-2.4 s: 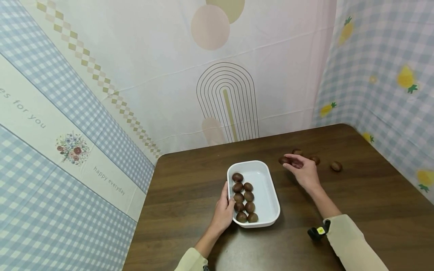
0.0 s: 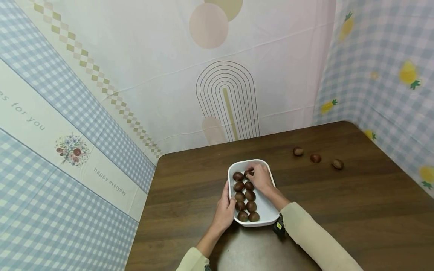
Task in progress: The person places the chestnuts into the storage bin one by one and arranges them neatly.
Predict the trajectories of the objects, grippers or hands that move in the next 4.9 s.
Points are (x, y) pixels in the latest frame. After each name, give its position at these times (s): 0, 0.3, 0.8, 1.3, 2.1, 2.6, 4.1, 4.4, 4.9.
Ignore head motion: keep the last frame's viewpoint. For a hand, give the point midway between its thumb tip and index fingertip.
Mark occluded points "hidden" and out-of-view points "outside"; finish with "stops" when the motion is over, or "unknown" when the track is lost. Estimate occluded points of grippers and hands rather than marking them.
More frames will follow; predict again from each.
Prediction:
brown chestnut: (338, 163) (338, 163) (338, 163) (338, 163) (338, 163) (338, 163) (339, 163) (332, 166) (312, 170)
right hand: (249, 172) (250, 168) (259, 160) (278, 158) (311, 159) (333, 158) (340, 161) (332, 164) (313, 169)

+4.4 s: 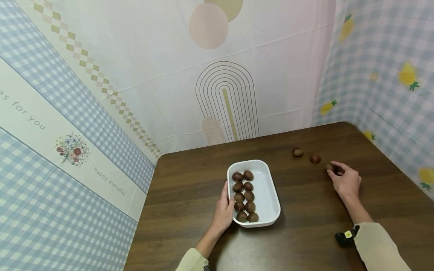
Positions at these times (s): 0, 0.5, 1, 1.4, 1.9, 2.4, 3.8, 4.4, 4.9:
brown chestnut: (331, 167) (311, 170) (296, 171) (286, 173) (272, 180) (263, 192) (262, 215) stops
right hand: (331, 165) (312, 169) (298, 170) (287, 172) (273, 180) (262, 192) (259, 200) (292, 163) (316, 152)

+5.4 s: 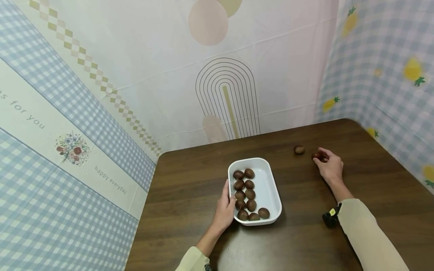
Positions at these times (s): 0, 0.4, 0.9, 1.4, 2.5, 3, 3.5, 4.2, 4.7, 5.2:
brown chestnut: (317, 157) (317, 156) (316, 159) (308, 164) (276, 173) (266, 183) (264, 189) (266, 199) (264, 198) (262, 202)
right hand: (318, 153) (317, 154) (317, 157) (309, 163) (277, 173) (266, 182) (261, 188) (269, 199) (265, 197) (261, 202)

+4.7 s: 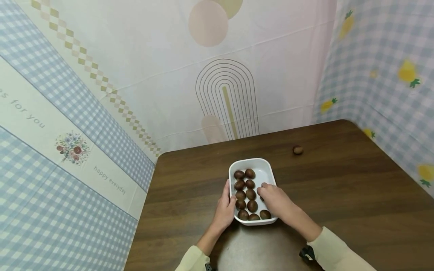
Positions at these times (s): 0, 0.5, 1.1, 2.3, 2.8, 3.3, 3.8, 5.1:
brown chestnut: (298, 150) (298, 150) (298, 150) (298, 150) (298, 149) (293, 151) (286, 157) (265, 169)
right hand: (263, 197) (260, 202) (262, 187) (303, 145) (299, 147) (295, 149) (287, 157) (267, 168)

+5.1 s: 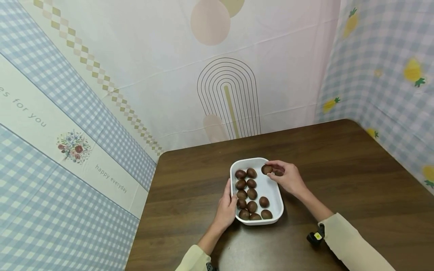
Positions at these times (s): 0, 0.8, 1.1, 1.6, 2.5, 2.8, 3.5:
brown chestnut: (267, 169) (259, 180) (259, 186) (262, 190) (267, 186) (266, 187) (261, 190)
right hand: (268, 169) (259, 182) (259, 186) (260, 182) (270, 185) (271, 187) (267, 188)

